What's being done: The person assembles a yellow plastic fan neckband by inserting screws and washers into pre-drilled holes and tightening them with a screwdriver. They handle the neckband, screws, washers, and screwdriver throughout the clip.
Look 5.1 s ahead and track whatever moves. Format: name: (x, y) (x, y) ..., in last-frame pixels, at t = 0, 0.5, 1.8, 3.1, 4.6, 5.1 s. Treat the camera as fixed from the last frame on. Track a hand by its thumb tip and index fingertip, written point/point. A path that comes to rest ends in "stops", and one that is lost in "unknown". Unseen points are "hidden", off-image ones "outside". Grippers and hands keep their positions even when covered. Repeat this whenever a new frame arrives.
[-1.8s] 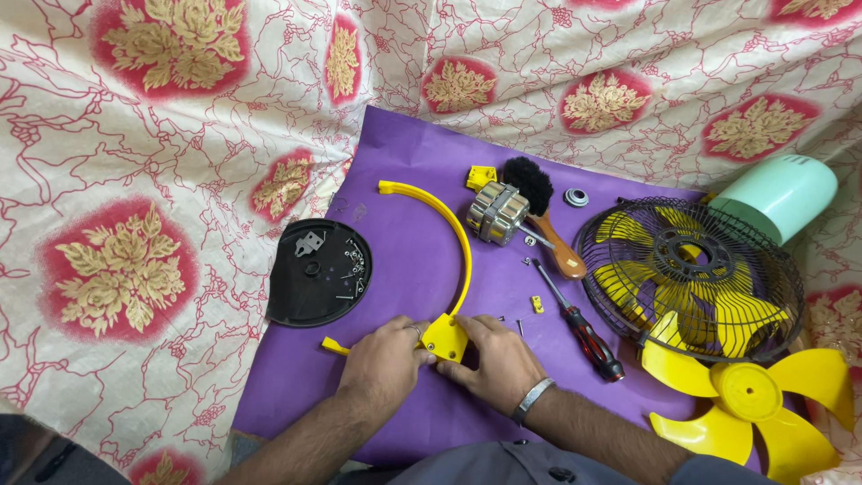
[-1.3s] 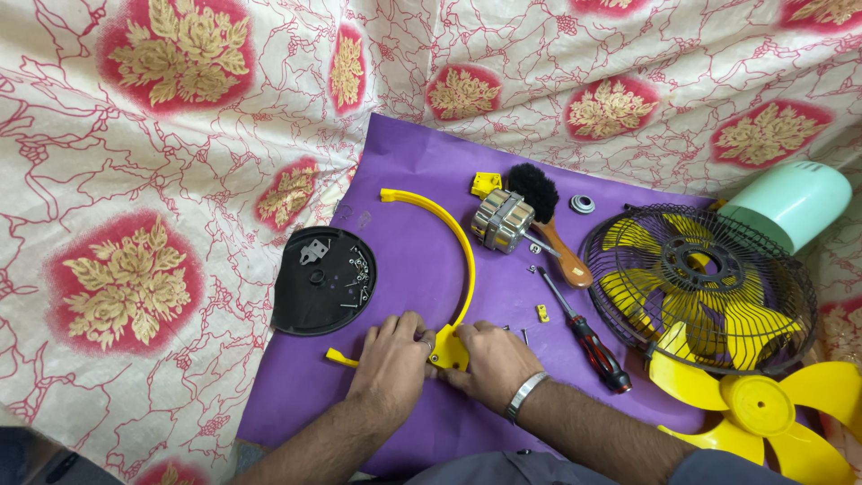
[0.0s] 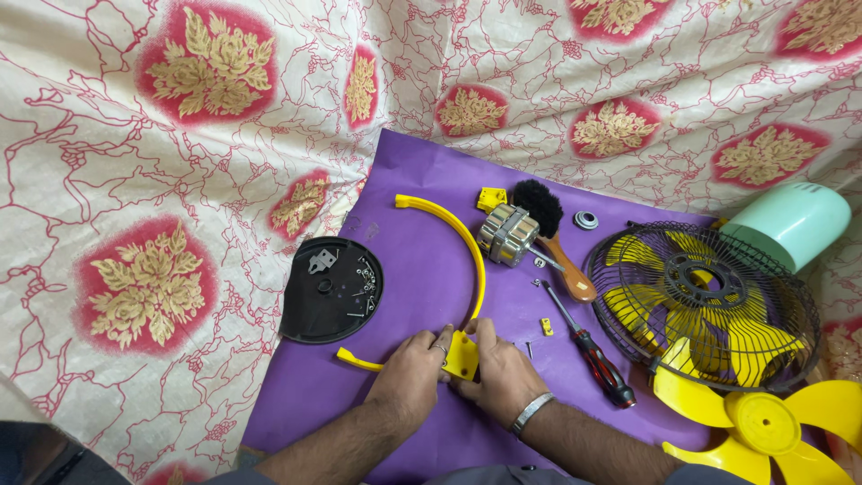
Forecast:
small metal screw: hidden hidden hidden hidden (474, 381) (476, 354)
left hand: (440, 375)/(449, 326) (421, 328)/(404, 290) (363, 281)/(360, 276) (371, 277)/(366, 280) (466, 383)/(469, 393) (470, 360)/(473, 360)
right hand: (455, 380)/(475, 333) (461, 389)/(487, 311) (485, 352)/(505, 313) (485, 359)/(501, 322) (477, 388)/(481, 378) (482, 359)/(473, 364)

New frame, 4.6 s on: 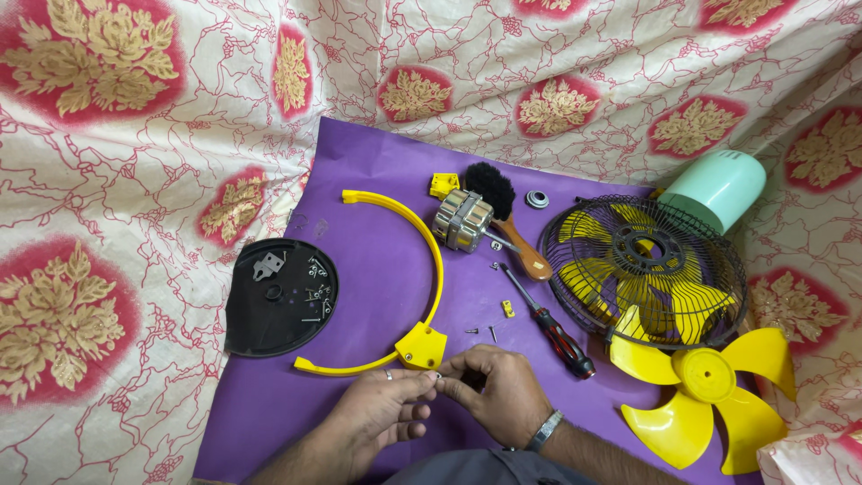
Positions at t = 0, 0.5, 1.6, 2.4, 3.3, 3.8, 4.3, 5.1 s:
small metal screw: (439, 376) (439, 349) (440, 362) hidden hidden hidden hidden hidden
left hand: (431, 379)/(435, 389) (432, 356)/(436, 355) (429, 359)/(438, 358) (414, 357)/(402, 333) (412, 359)/(405, 336) (413, 361)/(408, 339) (412, 359)/(408, 335) (413, 355)/(407, 331)
right hand: (442, 384)/(446, 373) (445, 353)/(436, 360) (446, 351)/(451, 350) (433, 339)/(435, 335) (434, 337)/(434, 330) (432, 340)/(438, 334) (431, 339)/(430, 329) (444, 339)/(434, 335)

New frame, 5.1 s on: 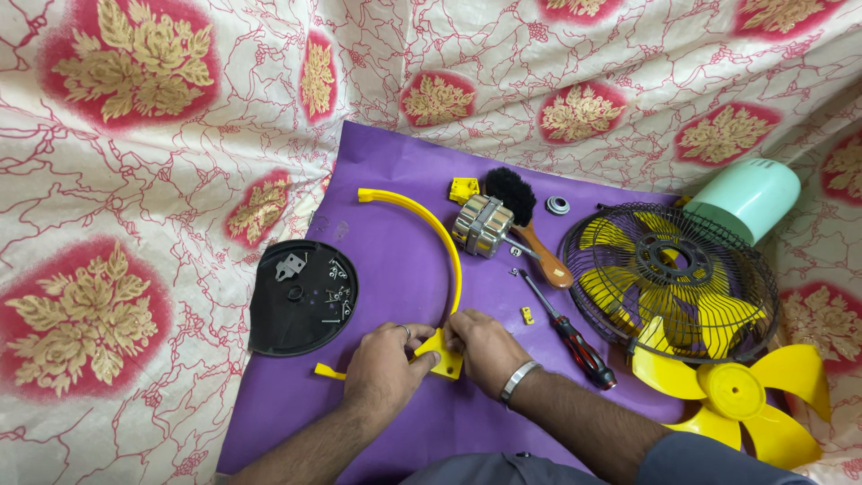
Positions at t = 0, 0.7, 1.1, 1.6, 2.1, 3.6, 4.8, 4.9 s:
red and black screwdriver: (570, 335) (570, 335) (570, 335) (570, 335) (570, 335) (562, 312) (474, 284) (474, 285)
left hand: (434, 358)/(428, 334) (433, 359)/(428, 337) (434, 360)/(428, 338) (432, 360)/(428, 338) (433, 363)/(426, 334) (457, 372)/(435, 337) stops
right hand: (464, 344)/(454, 339) (450, 341)/(455, 329) (452, 334)/(454, 330) (460, 335)/(458, 335) (451, 334)/(458, 340) (559, 324)/(572, 304) (449, 309)/(469, 266) (454, 310)/(468, 266)

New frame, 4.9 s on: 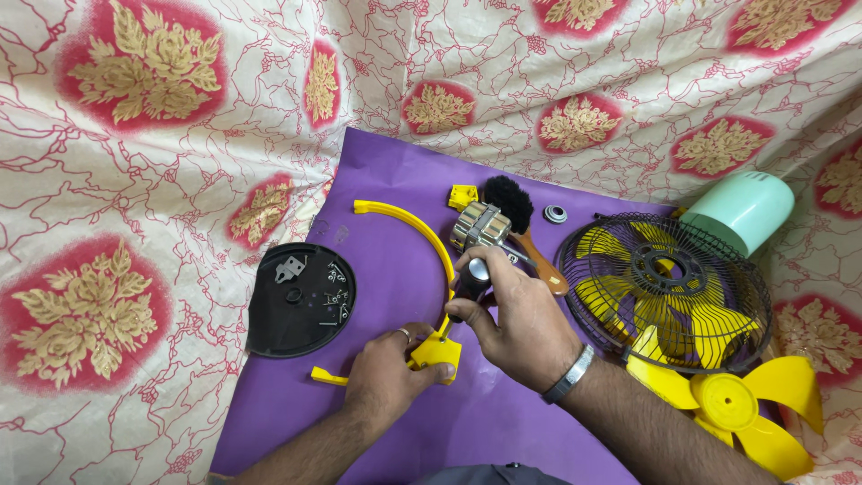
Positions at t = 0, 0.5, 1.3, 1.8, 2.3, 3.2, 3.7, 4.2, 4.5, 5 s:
yellow curved plastic fan neckband: (438, 350) (441, 344) (443, 348) (443, 348) (443, 348) (443, 348) (443, 348) (447, 376) stops
red and black screwdriver: (469, 284) (498, 280) (520, 341) (511, 330) (503, 323) (527, 358) stops
small metal screw: hidden hidden hidden hidden hidden (454, 342) (464, 367) (459, 372) (456, 374) (452, 379)
left hand: (448, 372)/(430, 334) (450, 370)/(431, 335) (310, 321)/(303, 314) (339, 297)/(337, 297) (339, 309)/(328, 300) (455, 342)/(458, 353) (454, 361)/(460, 369) (433, 389)/(429, 333) (434, 386)/(429, 343) (432, 387)/(428, 341)
right hand: (449, 309)/(463, 266) (494, 283)/(517, 252) (529, 370)/(538, 359) (508, 353)/(512, 346) (499, 348)/(502, 338) (461, 354)/(459, 333) (470, 371)/(472, 364) (473, 383)/(476, 376) (458, 382)/(458, 373) (470, 386)/(471, 369)

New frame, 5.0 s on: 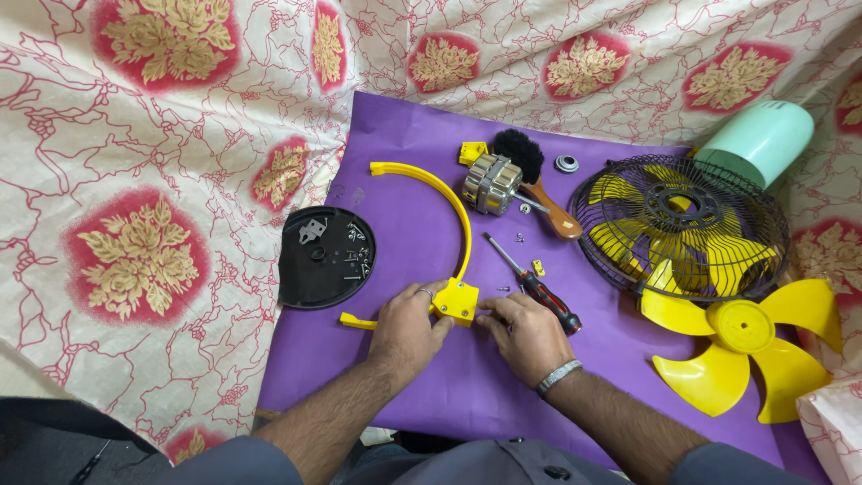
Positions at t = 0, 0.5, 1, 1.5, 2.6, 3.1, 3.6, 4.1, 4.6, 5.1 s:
yellow curved plastic fan neckband: (457, 299) (458, 299) (458, 301) (454, 298) (457, 283) (454, 282) (458, 281) (467, 277) stops
red and black screwdriver: (537, 290) (537, 290) (524, 280) (550, 243) (514, 230) (504, 236) (511, 238) (539, 239) (584, 236) (594, 279)
small metal screw: (466, 313) (466, 313) (466, 313) (466, 313) (469, 300) (467, 299) (470, 300) (476, 298) (472, 297) hidden
left hand: (448, 322)/(442, 281) (449, 323)/(443, 295) (454, 323)/(445, 293) (458, 320)/(440, 287) (465, 311)/(446, 272) (462, 312)/(445, 271) (462, 303)/(447, 274) (472, 305)/(450, 278) (466, 300)/(450, 276) (462, 309)/(466, 296)
right hand: (483, 321)/(484, 305) (484, 329)/(476, 319) (520, 307)/(523, 294) (558, 253)/(578, 240) (492, 252)/(533, 189) (481, 262)/(520, 198) (487, 264)/(525, 202) (510, 256)/(559, 207) (564, 236)/(627, 208) (599, 259)/(634, 268)

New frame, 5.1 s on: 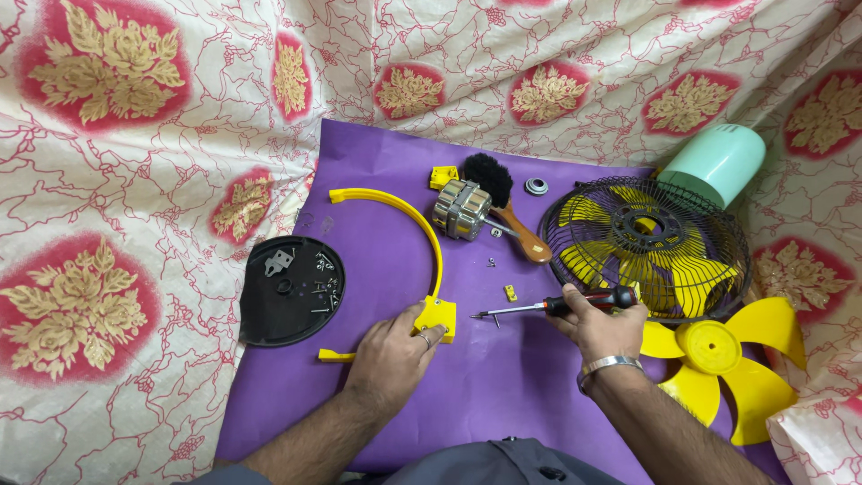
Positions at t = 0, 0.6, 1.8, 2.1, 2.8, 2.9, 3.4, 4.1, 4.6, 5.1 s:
yellow curved plastic fan neckband: (436, 315) (436, 317) (443, 266) (415, 266) (391, 309) (393, 309) (343, 358) (319, 339) (321, 326) (324, 323)
red and black screwdriver: (566, 306) (547, 304) hidden hidden (523, 322) (523, 322) (523, 322) (523, 322) (523, 322) hidden
left hand: (435, 343)/(439, 329) (448, 347)/(443, 333) (448, 304)/(424, 273) (412, 298)/(395, 274) (397, 329)/(394, 308) (399, 331)/(398, 310) (349, 383)/(341, 358) (315, 360)/(324, 346) (318, 344)/(325, 332) (320, 340)/(327, 329)
right hand: (569, 287)/(603, 294) (570, 292)/(578, 301) (462, 254)/(431, 257) (426, 262)/(411, 249) (407, 317)/(410, 291) (412, 319)/(415, 291) (395, 286)/(397, 271) (325, 271)/(305, 253) (316, 256)/(305, 251) (300, 251)/(299, 245)

